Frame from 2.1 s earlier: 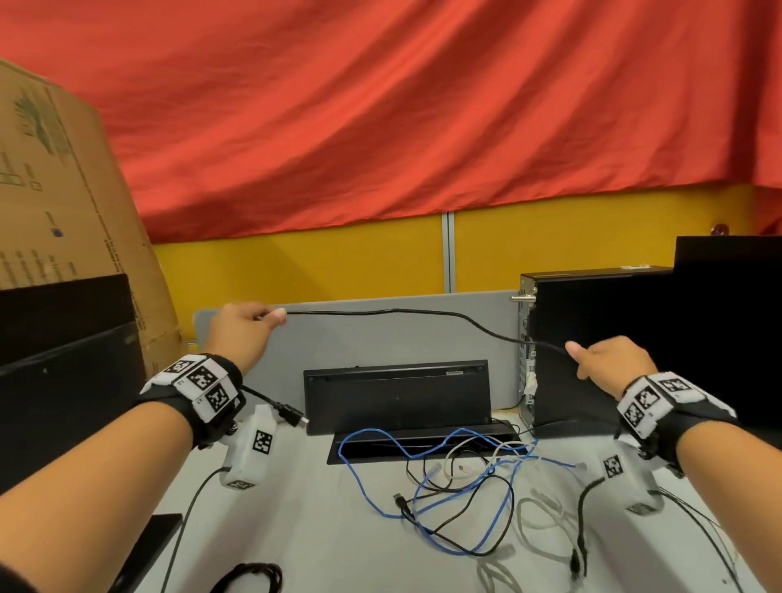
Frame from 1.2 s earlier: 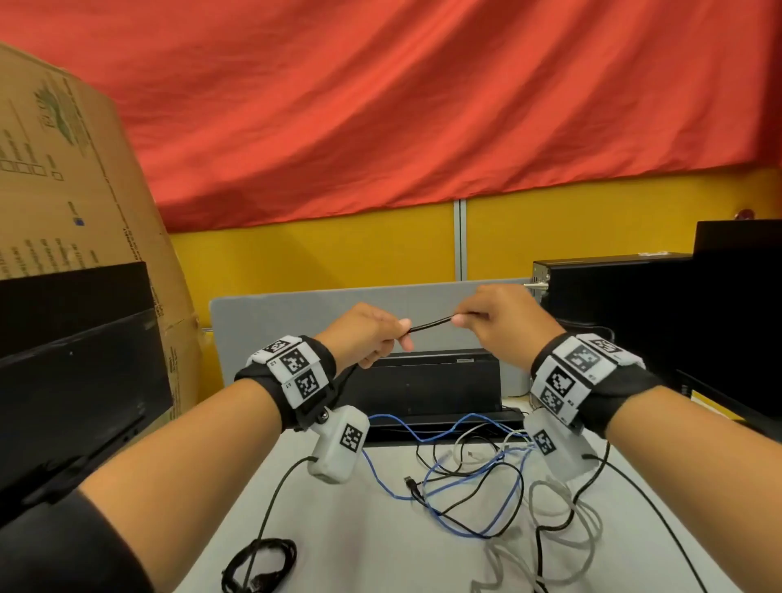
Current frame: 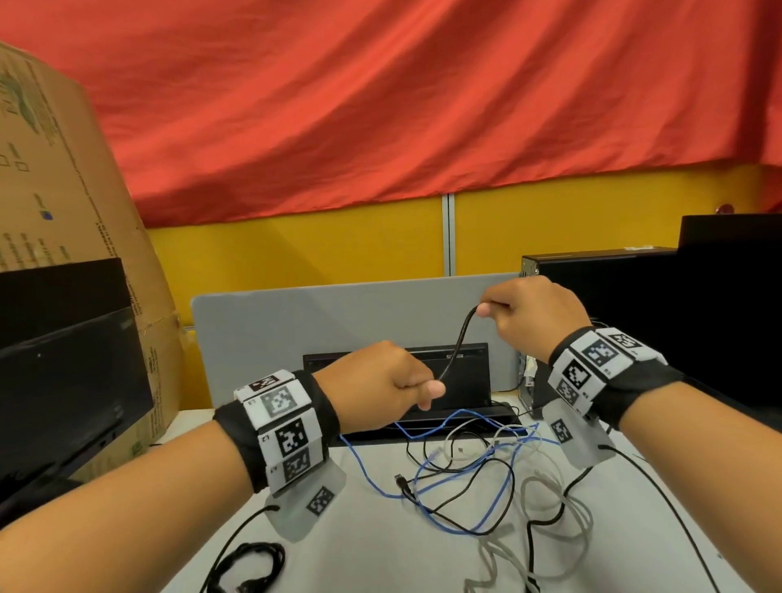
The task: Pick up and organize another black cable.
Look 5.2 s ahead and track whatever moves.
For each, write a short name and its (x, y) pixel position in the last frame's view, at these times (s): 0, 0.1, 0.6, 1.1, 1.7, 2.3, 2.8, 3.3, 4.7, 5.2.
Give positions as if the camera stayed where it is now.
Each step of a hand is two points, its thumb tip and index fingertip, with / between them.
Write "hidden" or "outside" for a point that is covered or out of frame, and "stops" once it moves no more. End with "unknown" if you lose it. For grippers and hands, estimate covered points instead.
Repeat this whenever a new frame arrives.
thick black cable: (459, 341) (458, 345) (416, 339) (406, 356) (432, 324) (373, 334) (395, 305) (419, 316) (382, 321) (401, 319)
left hand: (440, 383)/(425, 405) (441, 388)/(428, 411) (400, 309)/(404, 276) (395, 351)/(404, 304) (430, 317)/(452, 321) (367, 285)/(383, 280) (405, 316)/(406, 282) (417, 329)/(414, 343) (393, 296)/(397, 296) (408, 301)/(429, 323)
right hand: (481, 300)/(491, 316) (478, 304)/(483, 317) (436, 371)/(451, 387) (425, 335)/(440, 357) (440, 290)/(437, 313) (407, 366)/(429, 381) (410, 322)/(418, 319) (444, 298)/(456, 298) (439, 333)/(426, 335) (412, 333)/(397, 334)

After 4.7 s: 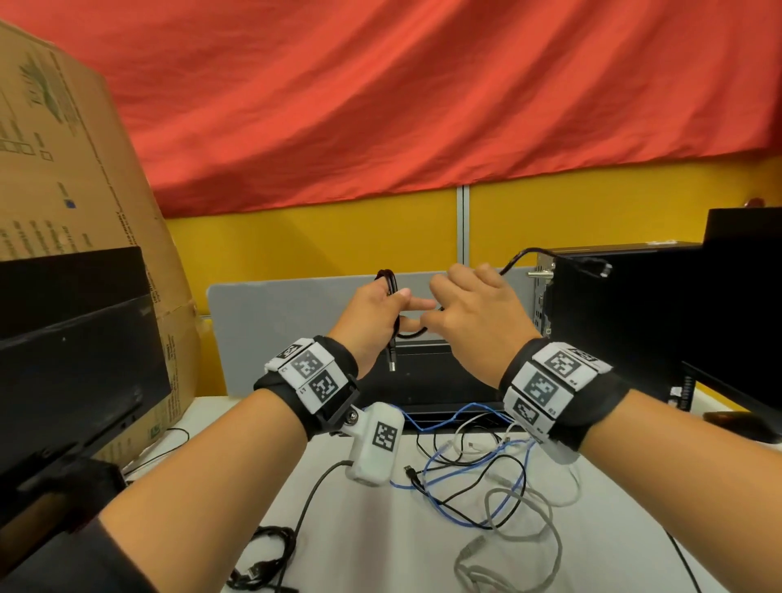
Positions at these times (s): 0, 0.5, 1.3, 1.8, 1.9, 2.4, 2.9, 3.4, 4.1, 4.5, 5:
thick black cable: (395, 312) (414, 310) (428, 334) (428, 330) (431, 330) (436, 348) (437, 363) (436, 356) (426, 349) (423, 342) (415, 363)
left hand: (406, 286)/(410, 287) (422, 292)/(442, 314) (421, 280)/(458, 311) (412, 279)/(426, 322) (416, 279)/(427, 319) (436, 297)/(443, 332) (431, 325)/(430, 346) (428, 316)/(430, 341) (415, 308)/(416, 336) (407, 306)/(408, 332) (421, 326)/(416, 345)
right hand: (452, 325)/(439, 327) (425, 324)/(410, 325) (426, 298)/(426, 310) (443, 320)/(418, 281) (444, 315)/(424, 283) (453, 324)/(434, 323) (430, 365)/(445, 348) (429, 340)/(454, 342) (438, 334)/(428, 348) (442, 317)/(429, 334) (457, 339)/(451, 337)

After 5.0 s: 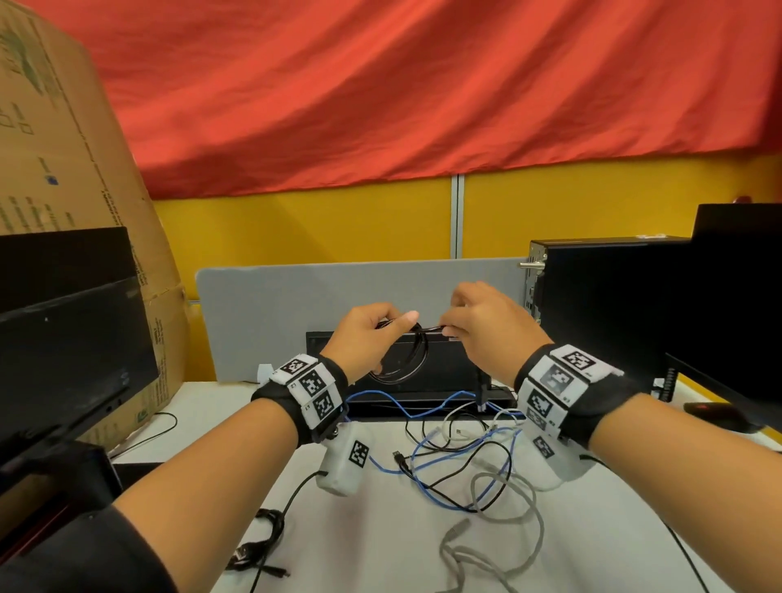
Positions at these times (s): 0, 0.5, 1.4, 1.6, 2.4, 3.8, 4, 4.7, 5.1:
thick black cable: (406, 350) (427, 338) (419, 337) (420, 339) (424, 358) (412, 351) (399, 346) (426, 341) (422, 336)
left hand: (413, 313)/(407, 332) (415, 296)/(415, 322) (404, 297)/(418, 321) (407, 298)/(422, 322) (440, 305)/(424, 336) (406, 320)/(410, 327) (390, 309)/(393, 321) (408, 314)/(416, 321) (409, 319)/(423, 317)
right hand: (448, 326)/(442, 325) (439, 317)/(431, 312) (424, 355)/(406, 327) (411, 341)/(408, 326) (424, 353)/(430, 316) (427, 330)/(427, 351) (429, 342)/(421, 349) (430, 333)/(425, 339) (435, 326)/(435, 328)

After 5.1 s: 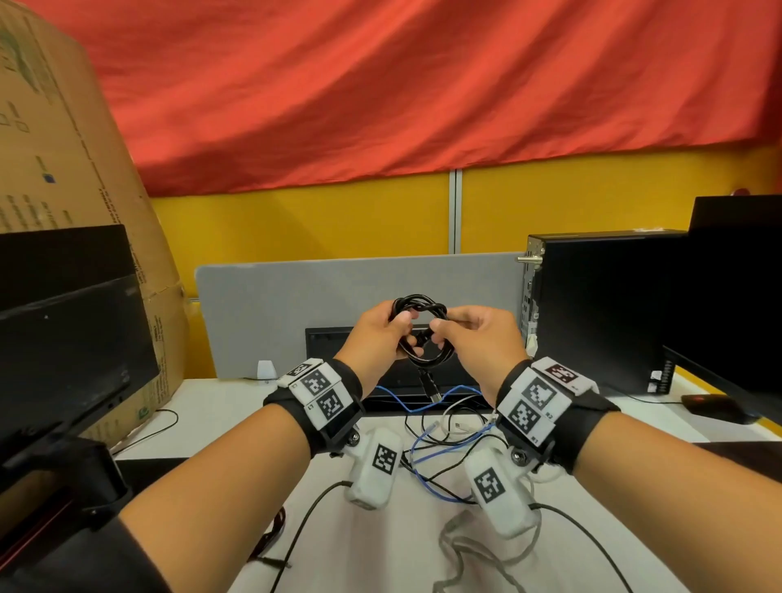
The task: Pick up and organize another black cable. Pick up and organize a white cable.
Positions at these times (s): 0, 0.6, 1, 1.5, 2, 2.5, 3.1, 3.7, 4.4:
thick black cable: (420, 330) (418, 333) (414, 328) (413, 318) (421, 322) (388, 335) (298, 395) (287, 523) hidden
white network cable: (483, 550) (483, 550) (483, 550) (483, 550) (483, 550) (483, 550) (483, 550) (483, 550) (466, 581)
left hand: (406, 313)/(421, 311) (406, 324)/(420, 320) (403, 323)/(414, 323) (399, 307)/(414, 307) (406, 332)/(411, 320) (367, 329)/(381, 319) (283, 370)/(301, 371) (280, 497)/(283, 488) (383, 491)/(386, 481)
right hand: (432, 320)/(432, 322) (426, 324)/(428, 317) (417, 327)/(420, 310) (420, 318)/(416, 308) (437, 311)/(432, 304) (391, 346)/(395, 331) (313, 413)/(311, 402) (325, 517)/(319, 519) (384, 493)/(398, 490)

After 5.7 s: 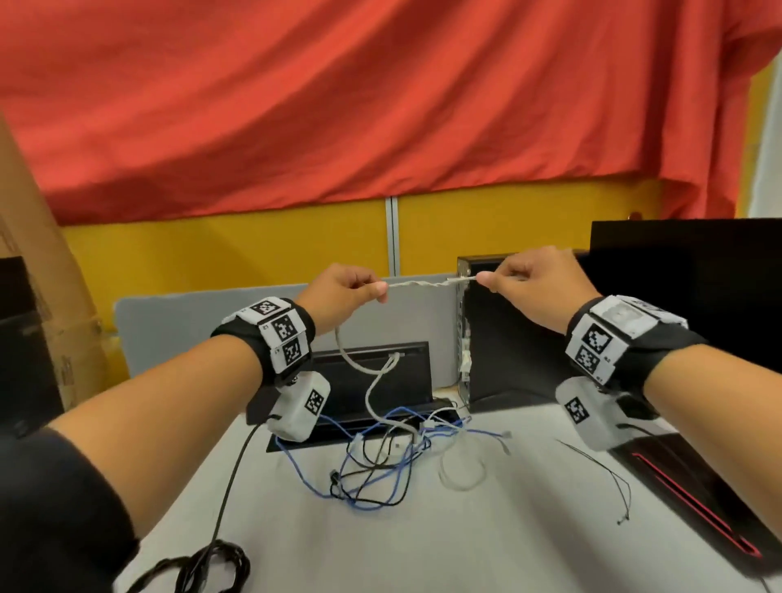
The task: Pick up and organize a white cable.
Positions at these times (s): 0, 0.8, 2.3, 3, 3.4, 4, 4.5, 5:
white network cable: (422, 284) (428, 280) (399, 307) (399, 323) (388, 337) (382, 361) (359, 404) (373, 397)
left hand: (386, 282)/(386, 301) (368, 265)/(374, 281) (286, 313)/(280, 335) (276, 335)/(275, 352) (246, 347)/(253, 363) (289, 307)/(304, 284) (310, 316)/(307, 278) (305, 332)/(307, 289)
right hand: (479, 270)/(496, 295) (493, 323)/(489, 316) (500, 304)/(507, 319) (507, 316)/(505, 324) (493, 328)/(493, 335) (458, 420)/(468, 441) (390, 446)/(436, 468) (409, 424)/(457, 443)

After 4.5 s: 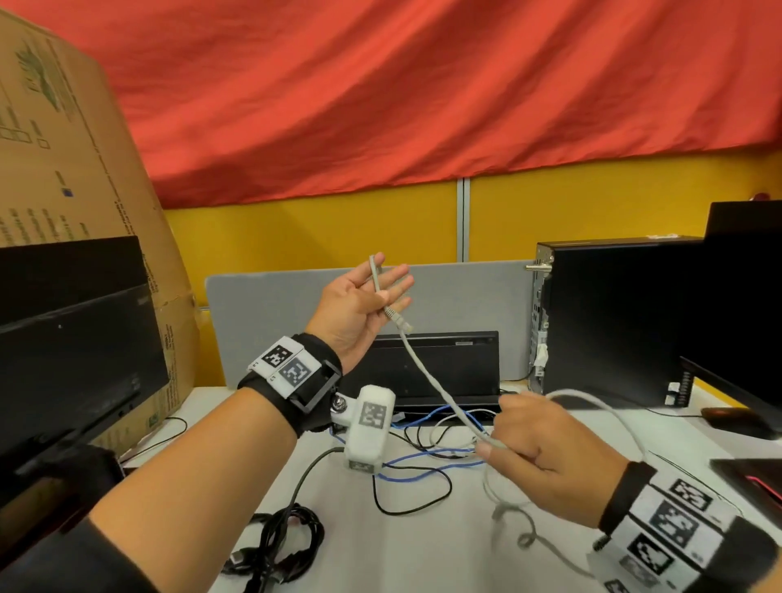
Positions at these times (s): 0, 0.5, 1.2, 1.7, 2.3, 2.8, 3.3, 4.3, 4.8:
white network cable: (446, 394) (459, 387) (495, 349) (457, 356) (465, 383) (485, 363) (459, 349) (438, 391) (481, 377)
left hand: (390, 299)/(387, 261) (384, 316)/(386, 272) (468, 346)/(502, 365) (455, 296)/(476, 296) (448, 336)/(453, 314) (471, 360)/(486, 387) (439, 313)/(473, 344) (431, 330)/(437, 323) (472, 365)/(479, 376)
right hand: (476, 440)/(524, 469) (497, 419)/(549, 445) (521, 288)/(557, 331) (481, 362)/(484, 375) (464, 455)/(445, 438) (504, 353)/(493, 356) (491, 399)/(468, 399) (467, 453)/(471, 480) (473, 375)/(486, 408)

